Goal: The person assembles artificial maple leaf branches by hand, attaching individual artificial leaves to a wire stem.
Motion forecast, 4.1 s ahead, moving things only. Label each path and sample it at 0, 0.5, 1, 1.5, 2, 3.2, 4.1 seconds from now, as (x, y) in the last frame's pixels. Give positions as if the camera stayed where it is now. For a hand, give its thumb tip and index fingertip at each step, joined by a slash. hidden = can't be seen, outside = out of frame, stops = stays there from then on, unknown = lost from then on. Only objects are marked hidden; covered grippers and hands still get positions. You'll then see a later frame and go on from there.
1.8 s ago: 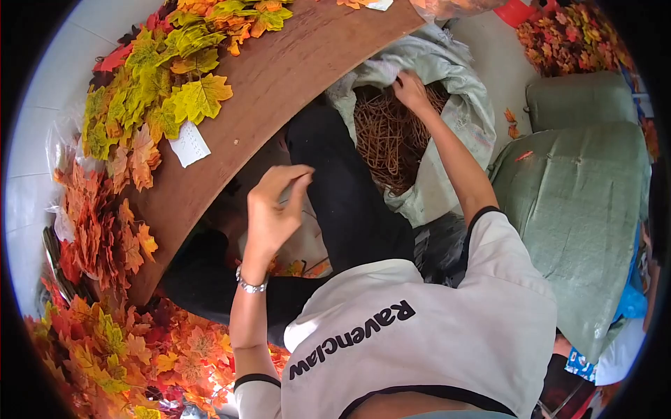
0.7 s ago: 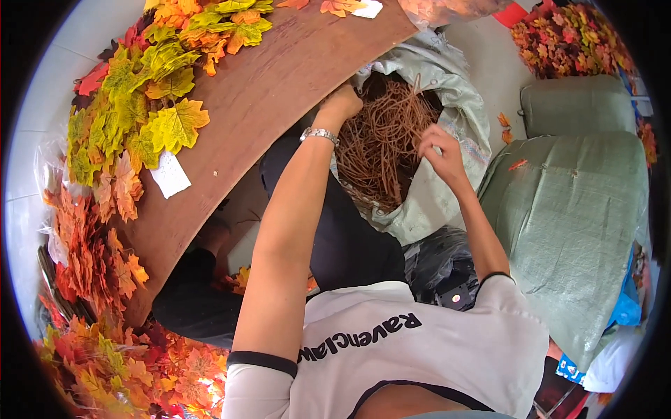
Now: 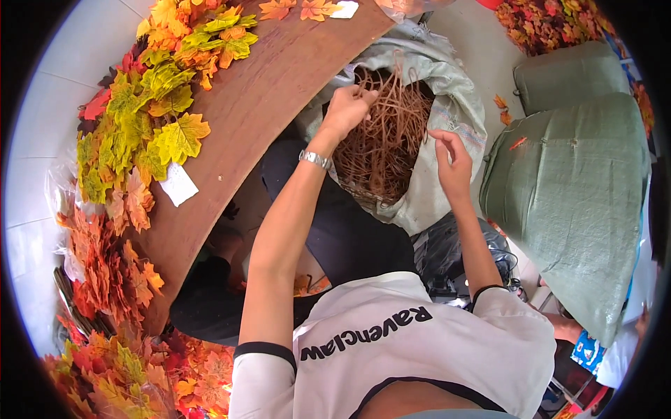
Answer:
long brown wire stem with loop ends: hidden hidden (399, 166) (347, 209) (384, 168) (388, 115) (405, 164)
tangled bundle of brown stems: (386, 128) (374, 132) (379, 144) (371, 140) (372, 138) (353, 212) (353, 212)
left hand: (375, 92)/(368, 104) (337, 127)/(344, 133) (331, 144)/(307, 123) (333, 159)/(324, 130) (336, 150)/(312, 120) (391, 162)/(372, 153) (371, 128)/(378, 138)
right hand: (437, 142)/(435, 134) (406, 126)/(411, 131) (398, 198)/(417, 200) (347, 226)/(343, 198) (373, 160)/(371, 140) (394, 104)/(374, 100) (411, 118)/(414, 136)

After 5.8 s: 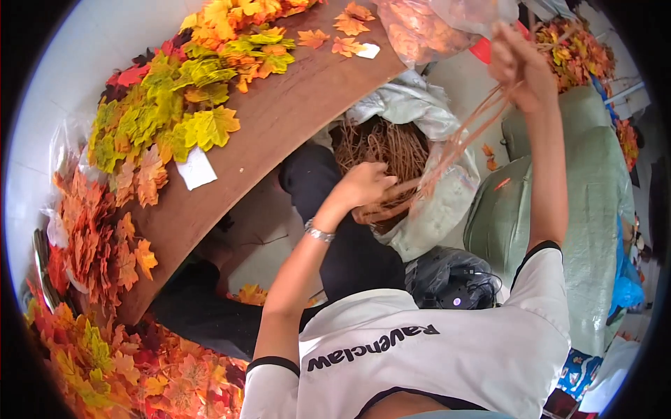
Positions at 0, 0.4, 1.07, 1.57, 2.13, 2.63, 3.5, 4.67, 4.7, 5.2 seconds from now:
long brown wire stem with loop ends: (451, 152) (312, 201) (251, 288) (213, 362) (178, 372) (188, 385) (254, 377) (283, 365) (282, 360) (292, 325)
left hand: (392, 175)/(382, 164) (305, 195)/(299, 180) (170, 282)/(189, 296) (108, 375)/(113, 371) (112, 358)/(127, 360) (140, 353)/(163, 358) (175, 389)/(199, 398) (193, 349)/(220, 350) (183, 355)/(208, 355) (149, 326)/(170, 321)
right hand: (514, 28)/(499, 31) (278, 139)/(262, 132) (255, 187)/(287, 198) (437, 53)/(455, 74) (306, 330)/(260, 312) (189, 322)/(184, 350) (307, 254)/(300, 250) (301, 187)/(314, 206) (323, 158)/(339, 178) (289, 312)/(270, 301)

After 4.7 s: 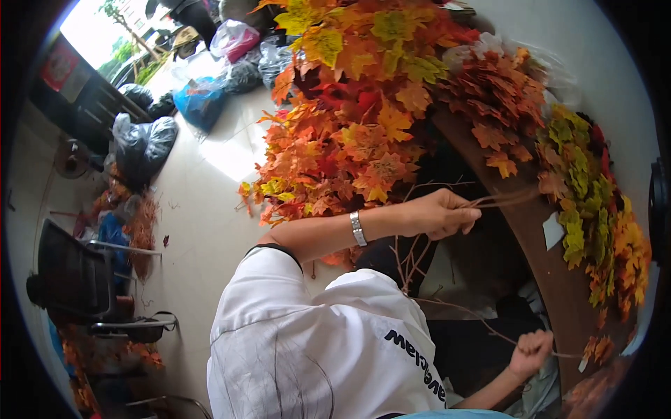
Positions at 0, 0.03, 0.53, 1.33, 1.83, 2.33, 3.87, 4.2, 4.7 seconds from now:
long brown wire stem with loop ends: (409, 281) (416, 282) (458, 305) (422, 235) (484, 230) (461, 229) (522, 223) (506, 230) (513, 227)
left hand: (480, 217)/(467, 239) (476, 201)/(464, 224) (508, 182)/(520, 216) (454, 133)/(463, 156) (433, 70)/(456, 90) (425, 88)/(452, 105) (405, 86)/(390, 111) (462, 130)/(436, 128) (432, 106)/(412, 114)
right hand: (545, 325)/(530, 332) (555, 340)/(539, 349) (453, 297)/(452, 277) (433, 346)/(434, 341) (537, 311)/(530, 321) (539, 314)/(534, 322) (580, 387)/(576, 388) unknown

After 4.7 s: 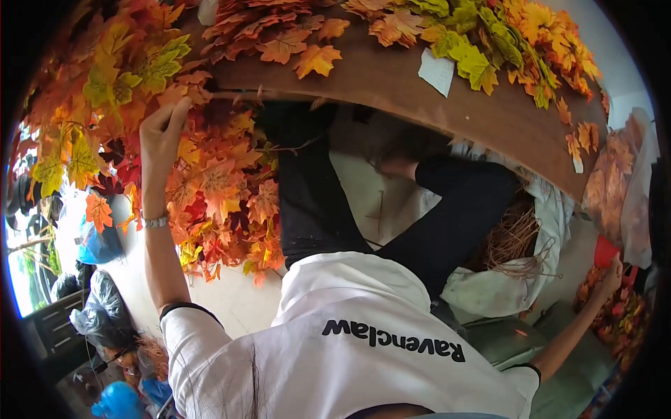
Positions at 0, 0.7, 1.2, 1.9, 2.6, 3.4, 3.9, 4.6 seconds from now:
long brown wire stem with loop ends: (377, 109) (447, 153) (365, 232) (366, 204) (429, 171) (354, 173) (295, 185) (371, 175)
heap of maple leaf garlands: (210, 189) (210, 189) (206, 195) (185, 188) (174, 181) (184, 181) stops
left hand: (180, 98)/(175, 125) (359, 175)/(368, 164) (279, 191)/(281, 175) (193, 193)/(191, 181) (258, 174)/(259, 166) (269, 215)/(275, 210) (258, 178)/(283, 188) (367, 171)/(372, 182)
right hand: (619, 256)/(614, 258) (635, 266)/(628, 267) (427, 232)/(420, 237) (416, 211)/(411, 216) (491, 105)/(472, 99) (382, 112)/(373, 112) (306, 178)/(301, 173) (480, 208)/(476, 160)

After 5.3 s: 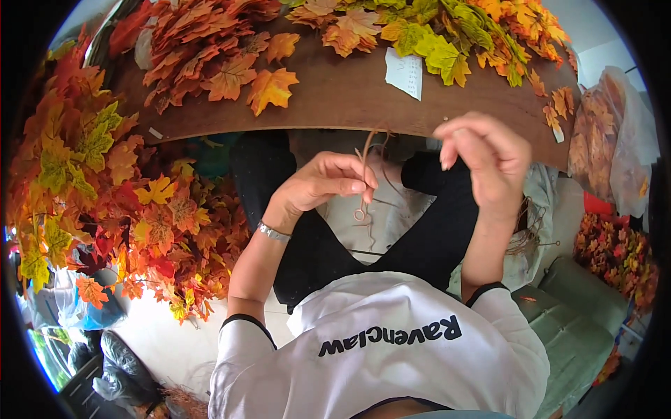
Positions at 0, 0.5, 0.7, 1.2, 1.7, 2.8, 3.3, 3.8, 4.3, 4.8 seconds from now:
long brown wire stem with loop ends: (366, 162) (370, 183) (369, 183) (347, 193) (265, 201) (284, 215) (295, 205) (345, 191) (362, 175) (379, 184)
left hand: (365, 190)/(374, 187) (363, 194)/(373, 198) (366, 197)/(367, 187) (334, 206)/(334, 207) (260, 258)/(271, 255) (281, 231)/(287, 230) (294, 218)/(300, 218) (354, 185)/(353, 183) (370, 177)/(369, 176) (388, 180)/(388, 182)
right hand: (455, 146)/(439, 129) (401, 151)/(379, 160) (380, 158)/(372, 175) (380, 179)/(386, 182) (347, 167)/(343, 162) (314, 202)/(305, 197) (352, 165)/(345, 159) (390, 243)/(378, 232) outside outside

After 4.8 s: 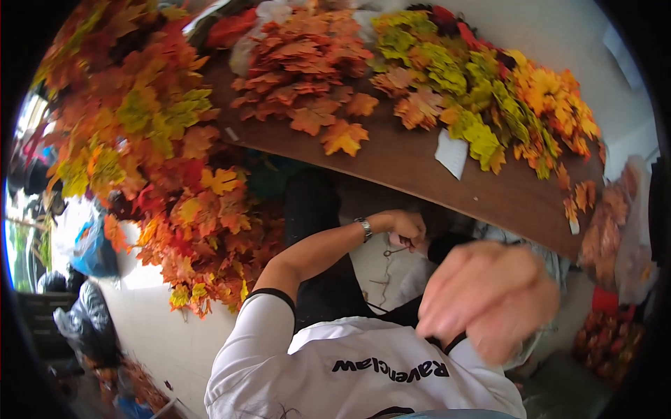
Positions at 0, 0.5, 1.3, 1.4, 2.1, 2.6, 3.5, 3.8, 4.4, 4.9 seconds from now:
long brown wire stem with loop ends: (407, 247) (408, 255) (405, 256) (406, 255) (401, 253) (404, 257) (419, 236) (423, 253) stops
large orange maple leaf: (344, 137) (344, 137) (344, 137) (344, 137) (344, 137) (344, 137) (344, 137) (344, 137) (368, 94) hidden
small orange maple leaf: (361, 105) (361, 105) (361, 105) (361, 105) (361, 105) (361, 105) (361, 105) (361, 105) (393, 88) hidden
left hand: (415, 246)/(414, 248) (414, 250)/(408, 250) (412, 252)/(413, 253) (415, 252)/(416, 252) (406, 250)/(404, 250) (409, 255)/(409, 253) (415, 242)/(419, 238) (423, 258)/(426, 257) (420, 256)/(421, 255) (424, 253)/(426, 251)
right hand: (483, 367)/(482, 335) (609, 319)/(616, 184) (554, 381)/(594, 322) (551, 383)/(589, 330) (599, 269)/(592, 227) (580, 289)/(573, 267) (452, 205)/(446, 200) (372, 138)/(365, 126) (398, 105)/(395, 99) (404, 66)/(415, 67)

